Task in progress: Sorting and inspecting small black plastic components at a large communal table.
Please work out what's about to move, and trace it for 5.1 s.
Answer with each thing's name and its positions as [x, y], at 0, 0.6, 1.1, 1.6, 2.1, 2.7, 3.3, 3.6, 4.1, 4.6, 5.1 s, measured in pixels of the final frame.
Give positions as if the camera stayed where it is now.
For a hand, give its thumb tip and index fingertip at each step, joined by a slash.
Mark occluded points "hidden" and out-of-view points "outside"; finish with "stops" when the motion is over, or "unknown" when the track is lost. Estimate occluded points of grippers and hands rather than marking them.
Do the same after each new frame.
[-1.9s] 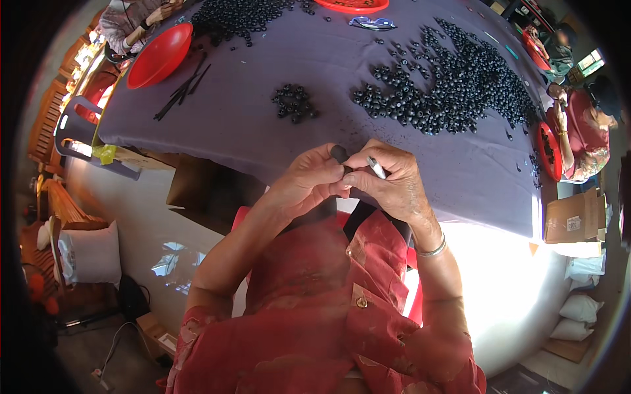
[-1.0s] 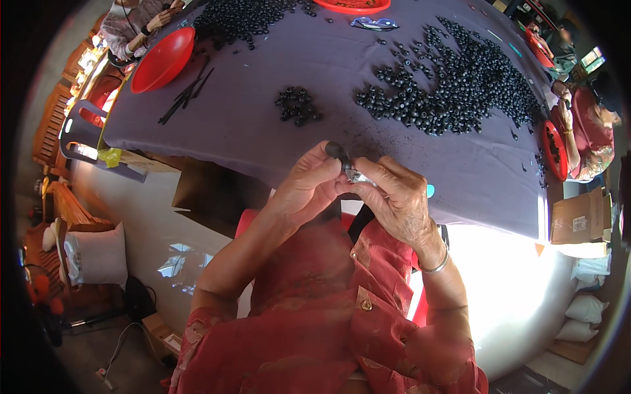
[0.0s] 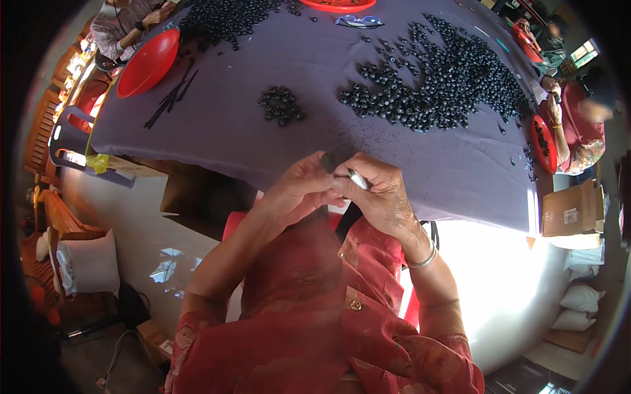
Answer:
white craft knife with blue end: [360, 180] [368, 114] [363, 111] [370, 172] [376, 182] [383, 171] [359, 174] [354, 174] [374, 168] [382, 119] [364, 101]
small black plastic component: hidden hidden hidden [356, 166] [358, 178] [343, 166] [341, 166] [341, 167] [352, 167] hidden hidden
left hand: [331, 175]/[335, 165] [297, 124]/[285, 116] [301, 123]/[287, 118] [352, 162]/[351, 161] [348, 171]/[350, 164] [334, 158]/[338, 153] [331, 154]/[334, 149] [331, 158]/[333, 156] [340, 160]/[342, 159] [308, 141]/[301, 138] [296, 123]/[287, 121]
right hand: [338, 180]/[340, 177] [362, 114]/[372, 113] [357, 110]/[367, 111] [354, 172]/[360, 163] [352, 184]/[356, 174] [360, 172]/[362, 156] [349, 180]/[352, 157] [350, 179]/[352, 158] [353, 171]/[356, 155] [371, 124]/[380, 123] [358, 111]/[364, 104]

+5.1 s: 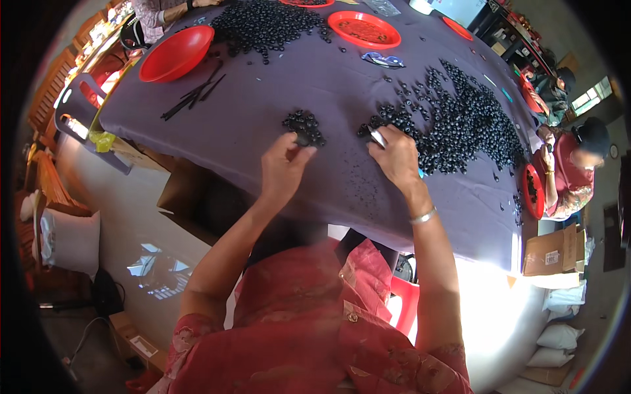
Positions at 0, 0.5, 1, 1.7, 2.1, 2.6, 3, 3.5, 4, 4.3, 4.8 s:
white craft knife with blue end: [380, 139] [384, 202] [387, 211] [390, 208] [370, 209] [366, 205] [366, 203] [391, 188] [386, 202] [378, 202] [386, 196]
small black plastic component: hidden [368, 197] [370, 206] [356, 197] [356, 198] [356, 196] [357, 195] [355, 197] [357, 203] stops
left hand: [315, 148]/[306, 145] [359, 192]/[358, 186] [360, 201]/[359, 195] [351, 188]/[350, 186] [349, 190]/[350, 184] [349, 186]/[352, 186] [348, 188]/[351, 186] [348, 189]/[349, 186] [353, 197]/[359, 193] [352, 190]/[353, 187] [355, 192]/[356, 191]
right hand: [372, 147]/[379, 141] [363, 204]/[367, 191] [362, 211]/[368, 200] [370, 207]/[376, 191] [359, 212]/[365, 192] [360, 209]/[366, 189] [362, 206]/[365, 189] [382, 189]/[381, 176] [362, 202]/[358, 201] [354, 200]/[356, 197] [368, 190]/[360, 194]

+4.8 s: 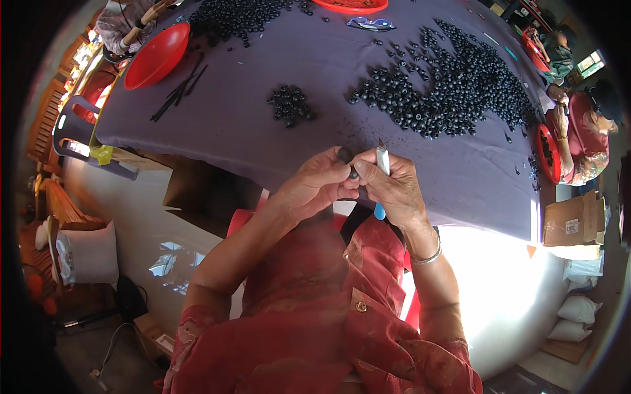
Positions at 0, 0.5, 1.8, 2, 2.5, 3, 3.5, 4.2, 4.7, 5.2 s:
white craft knife with blue end: [383, 165] [376, 169] [385, 164] [378, 169] [383, 169] [392, 167] [358, 178] [357, 175] [383, 145] [374, 178]
left hand: [348, 165]/[349, 164] [339, 158]/[345, 155] [350, 159]/[355, 159] [345, 159]/[351, 156] [343, 162]/[345, 160] [337, 160]/[338, 160] [335, 159]/[335, 155] [337, 159]/[337, 158] [349, 169]/[348, 171] [344, 172]/[348, 170]
right hand: [361, 162]/[353, 167] [347, 171]/[345, 166] [356, 171]/[357, 157] [351, 172]/[356, 158] [347, 178]/[352, 167] [366, 166]/[363, 158] [350, 186]/[355, 162] [353, 184]/[357, 162] [382, 149]/[381, 137] [349, 180]/[351, 175]

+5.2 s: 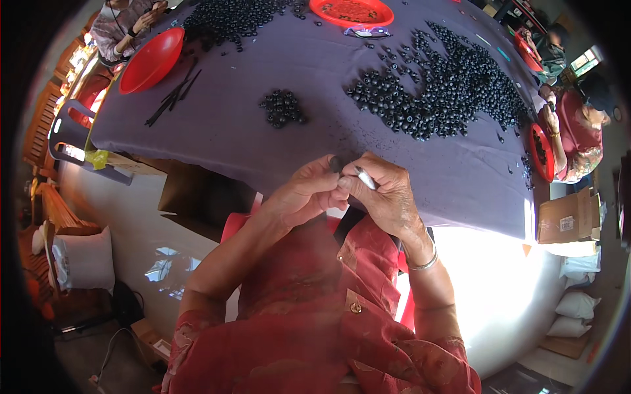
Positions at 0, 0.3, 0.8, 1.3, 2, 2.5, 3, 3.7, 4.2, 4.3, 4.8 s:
white craft knife with blue end: [367, 179] [380, 128] [365, 107] [367, 176] [373, 190] [375, 178] [356, 181] [346, 174] [364, 180] [364, 180] [381, 105]
small black plastic component: hidden hidden hidden [351, 171] [356, 183] [345, 178] [333, 172] [334, 168] hidden hidden hidden
left hand: [337, 174]/[342, 171] [322, 155]/[318, 153] [302, 125]/[293, 122] [342, 167]/[342, 168] [345, 178]/[346, 174] [337, 175]/[341, 170] [325, 166]/[327, 162] [327, 166]/[328, 163] [340, 173]/[341, 168] [338, 176]/[341, 171] [300, 128]/[290, 118]
right hand: [342, 182]/[344, 177] [369, 134]/[376, 133] [364, 114]/[366, 107] [354, 173]/[351, 165] [355, 186]/[356, 174] [344, 185]/[347, 179] [351, 185]/[352, 166] [343, 176]/[344, 159] [342, 180]/[343, 174] [343, 178]/[344, 179] [376, 111]/[384, 107]

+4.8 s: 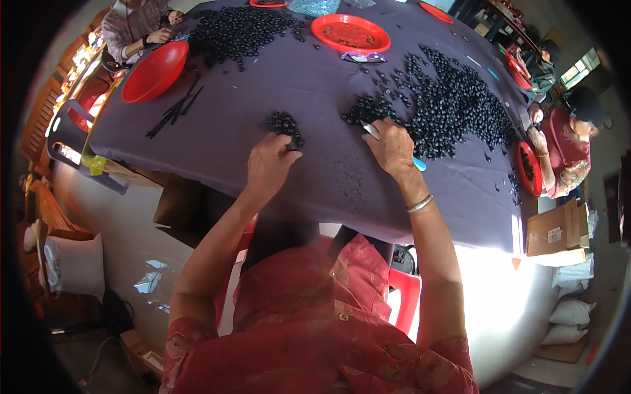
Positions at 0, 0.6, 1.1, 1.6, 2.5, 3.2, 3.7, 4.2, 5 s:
white craft knife with blue end: [373, 131] [363, 177] [359, 206] [364, 201] [348, 214] [348, 211] [345, 194] [359, 212] [358, 207]
small black plastic component: hidden [343, 178] [343, 203] [337, 206] [330, 203] [332, 204] [336, 210] [334, 209] [334, 200]
left hand: [296, 151]/[287, 141] [332, 172]/[336, 173] [332, 197]/[336, 193] [332, 201]/[336, 195] [321, 196]/[322, 190] [323, 196]/[322, 192] [333, 210]/[334, 203] [332, 208]/[334, 198] [328, 192]/[329, 189]
right hand: [368, 136]/[376, 133] [337, 184]/[351, 177] [337, 211]/[342, 198] [339, 208]/[338, 202] [337, 217]/[341, 198] [335, 218]/[341, 198] [346, 201]/[345, 188] [333, 218]/[334, 209] [342, 209]/[346, 195]

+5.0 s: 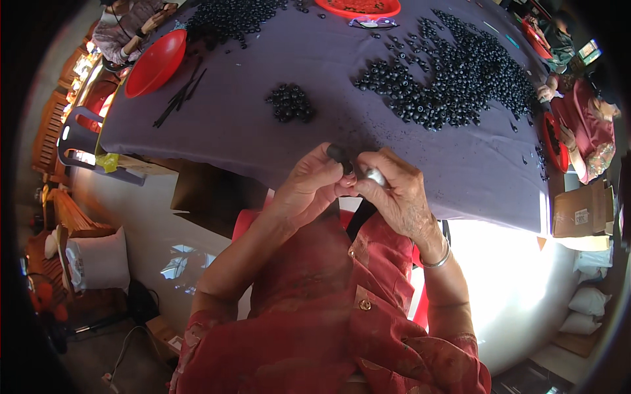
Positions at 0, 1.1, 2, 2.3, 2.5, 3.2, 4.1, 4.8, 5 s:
white craft knife with blue end: [376, 177] [367, 167] [410, 110] [401, 107] [397, 103] [379, 173] [378, 166] [393, 172] [391, 172]
small black plastic component: [348, 170] [361, 180] hidden hidden hidden hidden hidden hidden hidden
small black plastic component: hidden hidden hidden hidden hidden [356, 173] [351, 169] [368, 172] [369, 173]
left hand: [341, 162]/[343, 159] [357, 179]/[356, 179] [305, 126]/[295, 122] [303, 121]/[292, 112] [294, 119]/[290, 118] [348, 165]/[350, 160] [345, 163]/[351, 156] [359, 166]/[363, 162] [358, 166]/[363, 163]
right hand: [358, 180]/[361, 164] [368, 162]/[364, 156] [400, 117]/[413, 115] [392, 115]/[407, 112] [390, 110]/[405, 109] [352, 181]/[355, 165] [353, 173]/[352, 170] [363, 181]/[366, 170] [362, 181]/[365, 169]

